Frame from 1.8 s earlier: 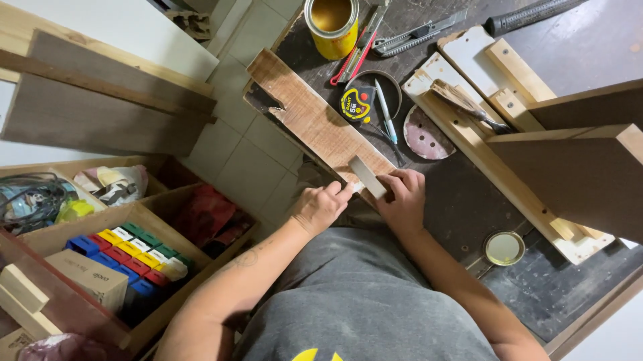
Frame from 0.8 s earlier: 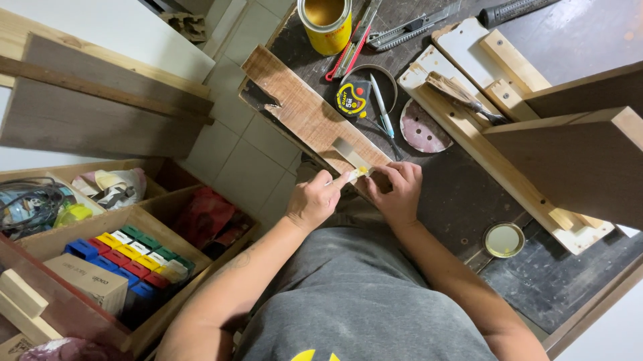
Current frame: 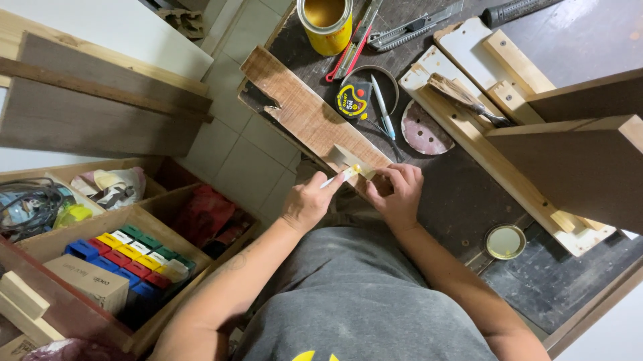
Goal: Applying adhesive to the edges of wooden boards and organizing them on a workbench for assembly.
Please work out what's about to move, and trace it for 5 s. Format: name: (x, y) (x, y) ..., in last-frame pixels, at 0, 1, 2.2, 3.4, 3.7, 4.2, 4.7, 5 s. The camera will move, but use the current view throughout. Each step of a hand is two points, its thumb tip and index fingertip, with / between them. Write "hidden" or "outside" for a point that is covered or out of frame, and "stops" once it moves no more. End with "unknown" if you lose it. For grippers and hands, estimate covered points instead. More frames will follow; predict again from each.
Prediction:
beige edge banding strip: (350, 159) (338, 150) (338, 149) (340, 149) (341, 151) (342, 146) (343, 144) (348, 149)
flat glue spreader stick: (341, 178) (292, 137) (305, 139) (298, 135) (321, 153) (325, 148) (324, 139) (339, 161)
left hand: (330, 185)/(343, 176) (285, 149)/(294, 137) (297, 152)/(303, 141) (291, 148)/(297, 136) (311, 165)/(318, 155) (316, 160)/(322, 150) (318, 153)/(323, 142) (335, 171)/(341, 162)

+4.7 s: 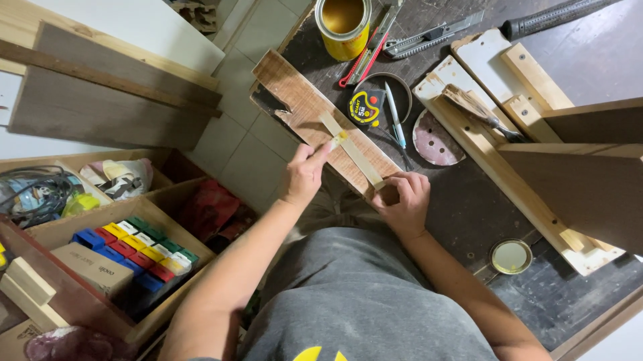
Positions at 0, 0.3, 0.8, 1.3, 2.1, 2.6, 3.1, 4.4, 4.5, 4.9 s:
beige edge banding strip: (352, 149) (356, 155) (358, 157) (367, 167) (366, 169) (366, 172) (365, 176) (349, 152) (349, 151) (368, 166)
flat glue spreader stick: (333, 143) (347, 166) (345, 167) (358, 183) (356, 186) (348, 185) (344, 187) (305, 137) (307, 142) (315, 185)
left hand: (326, 156)/(332, 146) (342, 175)/(348, 167) (337, 176)/(344, 168) (349, 189)/(361, 183) (340, 190)/(360, 186) (338, 187)/(362, 184) (339, 187)/(357, 186) (297, 147)/(310, 140) (304, 149)/(314, 142) (307, 193)/(314, 184)

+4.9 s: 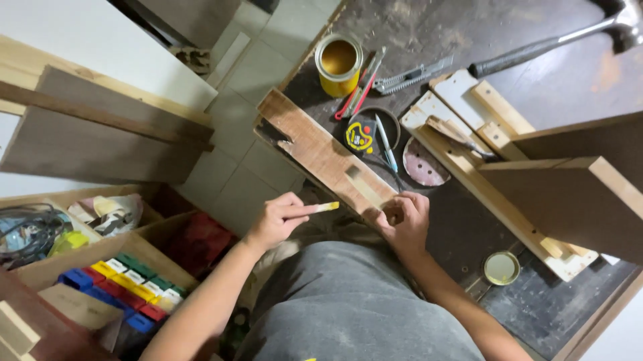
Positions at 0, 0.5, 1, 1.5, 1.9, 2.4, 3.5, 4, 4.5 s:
beige edge banding strip: (366, 190) (416, 57) (410, 22) stops
flat glue spreader stick: (318, 209) (250, 172) (225, 137) (327, 53) (339, 68) (320, 57) (313, 45) outside outside
left hand: (310, 217)/(317, 208) (247, 184)/(252, 170) (218, 148)/(225, 132) (313, 55)/(317, 62) (321, 66)/(324, 71) (312, 62)/(319, 57) (310, 57)/(316, 41) outside outside
right hand: (375, 211)/(389, 209) (439, 99)/(448, 93) (419, 57)/(430, 60) (395, 158)/(407, 156) (391, 215)/(395, 215) (380, 202)/(383, 202) (424, 250)/(428, 247) (459, 262)/(461, 260) (494, 258)/(502, 254)

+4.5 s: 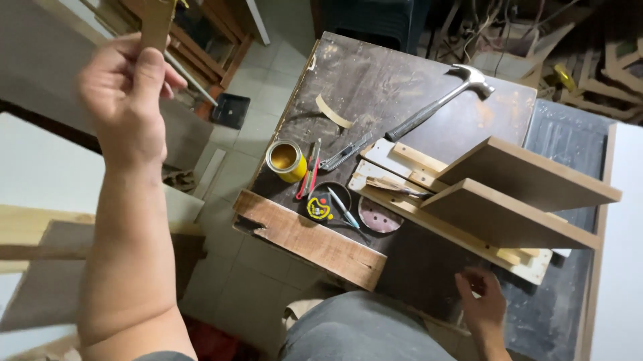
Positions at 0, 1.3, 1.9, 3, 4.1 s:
flat glue spreader stick: (157, 24) (530, 224) (469, 201) (536, 227) (553, 250)
left hand: (155, 51)/(165, 50) (516, 225)/(521, 226) (449, 208)/(464, 203) (506, 247)/(534, 228) (545, 260)/(548, 243)
right hand: (461, 277)/(467, 271) (524, 241)/(531, 239) (524, 247)/(530, 232) (521, 246)/(530, 236) (531, 244)/(539, 231)

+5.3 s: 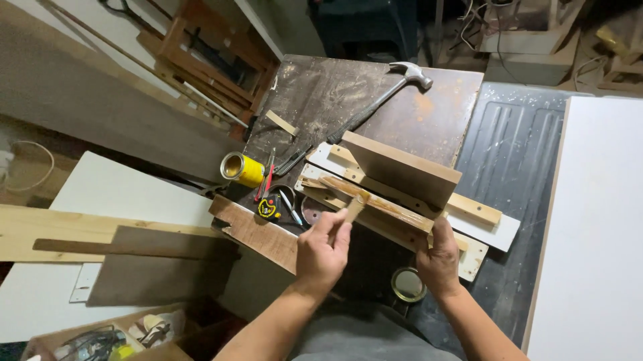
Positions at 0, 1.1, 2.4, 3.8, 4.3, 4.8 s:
flat glue spreader stick: (353, 211) (354, 206) (405, 238) (298, 183) (364, 160) (381, 151)
left hand: (347, 224)/(347, 214) (347, 223)/(349, 211) (395, 253)/(400, 238) (296, 195)/(294, 194) (352, 163)/(355, 158) (370, 149)/(371, 145)
right hand: (424, 234)/(426, 219) (427, 237)/(427, 225) (417, 233)/(421, 225) (425, 235)/(430, 229) (447, 198)/(469, 181) (438, 188)/(442, 184)

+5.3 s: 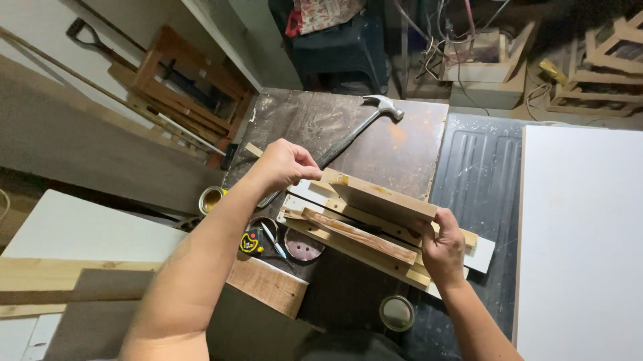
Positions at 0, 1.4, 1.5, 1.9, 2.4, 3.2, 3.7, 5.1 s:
flat glue spreader stick: (332, 178) (330, 175) (324, 173) (333, 172) (338, 173) (306, 168) (309, 163) (286, 181)
left hand: (321, 178)/(318, 173) (314, 171)/(305, 182) (309, 170)/(299, 181) (320, 175)/(319, 177) (322, 177)/(322, 179) (290, 171)/(293, 176) (300, 169)/(305, 169) (276, 190)/(277, 185)

